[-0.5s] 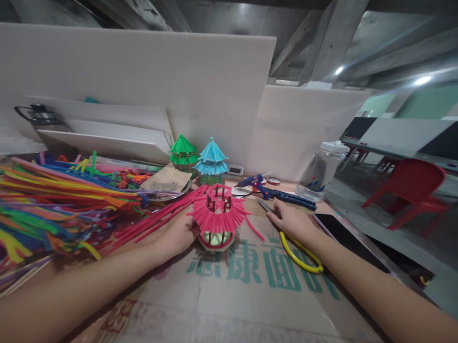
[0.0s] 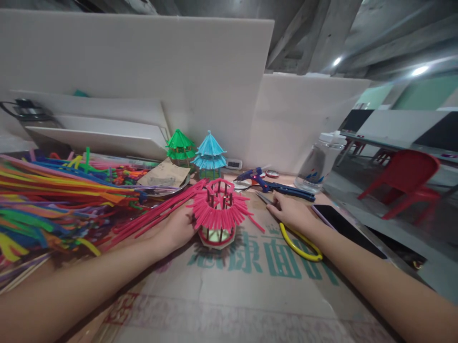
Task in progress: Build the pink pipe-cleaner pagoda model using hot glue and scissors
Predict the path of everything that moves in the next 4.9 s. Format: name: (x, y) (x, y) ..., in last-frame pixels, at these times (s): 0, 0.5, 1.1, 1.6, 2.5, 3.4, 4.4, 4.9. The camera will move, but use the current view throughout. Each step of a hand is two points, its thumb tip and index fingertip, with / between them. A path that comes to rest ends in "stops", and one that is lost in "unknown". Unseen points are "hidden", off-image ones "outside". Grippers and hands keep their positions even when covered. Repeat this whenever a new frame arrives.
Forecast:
pink pipe-cleaner pagoda: (218, 213) (221, 214) (222, 214) (223, 214) (224, 214) (227, 218) (238, 229) (238, 229)
short pink pipe cleaner: (255, 223) (255, 223) (255, 223) (255, 223) (255, 223) hidden (268, 159) (258, 181)
left hand: (208, 219)/(214, 219) (208, 220)/(218, 211) (208, 221)/(218, 215) (208, 221)/(220, 209) (207, 223)/(218, 215) (212, 231)/(214, 225) (236, 156)/(238, 164) (230, 181)/(228, 189)
right hand: (268, 205)/(273, 205) (268, 205)/(273, 204) (249, 212)/(232, 197) (243, 219)/(227, 199) (261, 207)/(261, 210) (253, 217)/(254, 218) (296, 155)/(299, 160) (287, 174)/(278, 179)

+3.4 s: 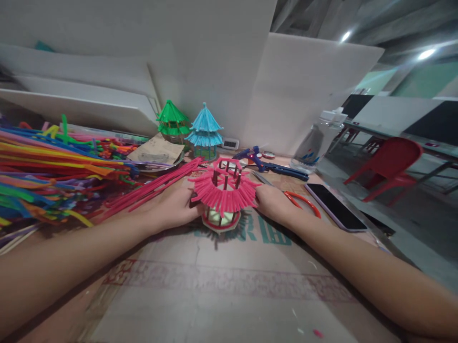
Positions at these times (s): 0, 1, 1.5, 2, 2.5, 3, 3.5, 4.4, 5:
pink pipe-cleaner pagoda: (223, 194) (238, 195) (238, 195) (238, 195) (238, 195) (238, 195) (238, 195) (226, 195) (226, 195)
short pink pipe cleaner: hidden (256, 130) (250, 156) (241, 164) (249, 161) (241, 167) (239, 165) (231, 163) (231, 163)
left hand: (208, 205)/(211, 200) (239, 117)/(239, 130) (230, 148)/(227, 159) (241, 162)/(234, 177) (234, 150)/(226, 167) (241, 160)/(234, 177) (233, 160)/(229, 178) (218, 165)/(220, 174) (219, 164)/(221, 174)
right hand: (249, 194)/(250, 196) (304, 118)/(307, 124) (290, 144)/(279, 150) (266, 167)/(257, 177) (290, 146)/(277, 157) (270, 167)/(256, 176) (263, 165)/(249, 171) (248, 170)/(232, 170) (248, 171)/(230, 172)

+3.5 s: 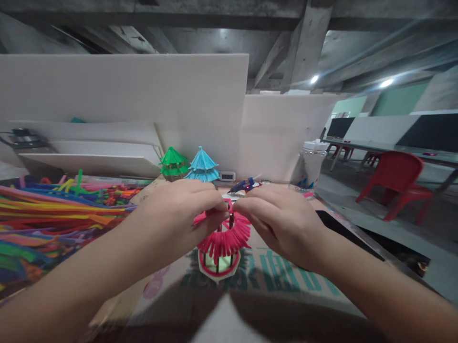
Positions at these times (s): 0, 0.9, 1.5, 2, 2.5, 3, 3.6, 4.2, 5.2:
left hand: (218, 205)/(216, 222) (209, 207)/(212, 215) (210, 205)/(213, 214) (220, 208)/(217, 216) (213, 205)/(211, 216) (216, 209)/(215, 218) stops
right hand: (244, 208)/(235, 213) (235, 210)/(222, 211) (235, 212)/(220, 212) (236, 211)/(221, 214) (236, 211)/(226, 216) (239, 211)/(229, 214) (238, 211)/(230, 217) (240, 214)/(231, 220) (236, 218)/(228, 220)

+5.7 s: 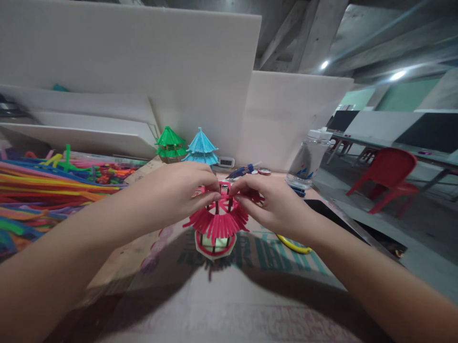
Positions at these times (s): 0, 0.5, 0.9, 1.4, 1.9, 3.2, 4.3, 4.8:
left hand: (214, 193)/(210, 201) (216, 192)/(211, 200) (213, 193)/(213, 201) (212, 192)/(210, 201) (212, 192)/(210, 200) (213, 193)/(209, 201) (231, 209)/(232, 199) (224, 198)/(225, 198)

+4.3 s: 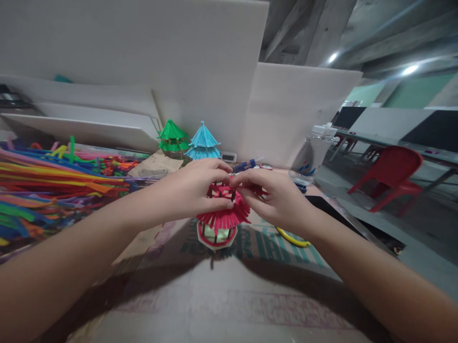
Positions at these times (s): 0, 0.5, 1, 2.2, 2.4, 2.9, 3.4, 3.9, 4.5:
left hand: (233, 202)/(234, 192) (227, 190)/(227, 191) (224, 186)/(225, 190) (224, 200)/(226, 193) (229, 201)/(229, 194) (234, 197)/(238, 198) (230, 196)/(237, 197) stops

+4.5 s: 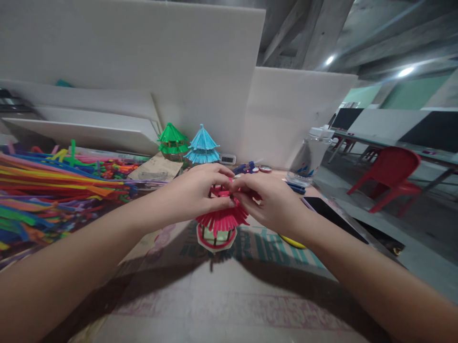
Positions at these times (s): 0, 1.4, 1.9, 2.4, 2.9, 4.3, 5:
short pink pipe cleaner: (232, 182) (228, 180) (226, 178) (224, 181) (225, 180) (226, 190) (225, 189)
left hand: (232, 199)/(235, 197) (217, 198)/(222, 186) (221, 201)/(225, 189) (217, 196)/(220, 193) (221, 185)/(220, 192) (233, 198)/(236, 199) (233, 199)/(235, 199)
right hand: (238, 192)/(233, 198) (241, 184)/(235, 188) (240, 185)/(232, 189) (239, 190)/(228, 193) (238, 191)/(227, 193) (241, 193)/(232, 196) (240, 193)/(232, 196)

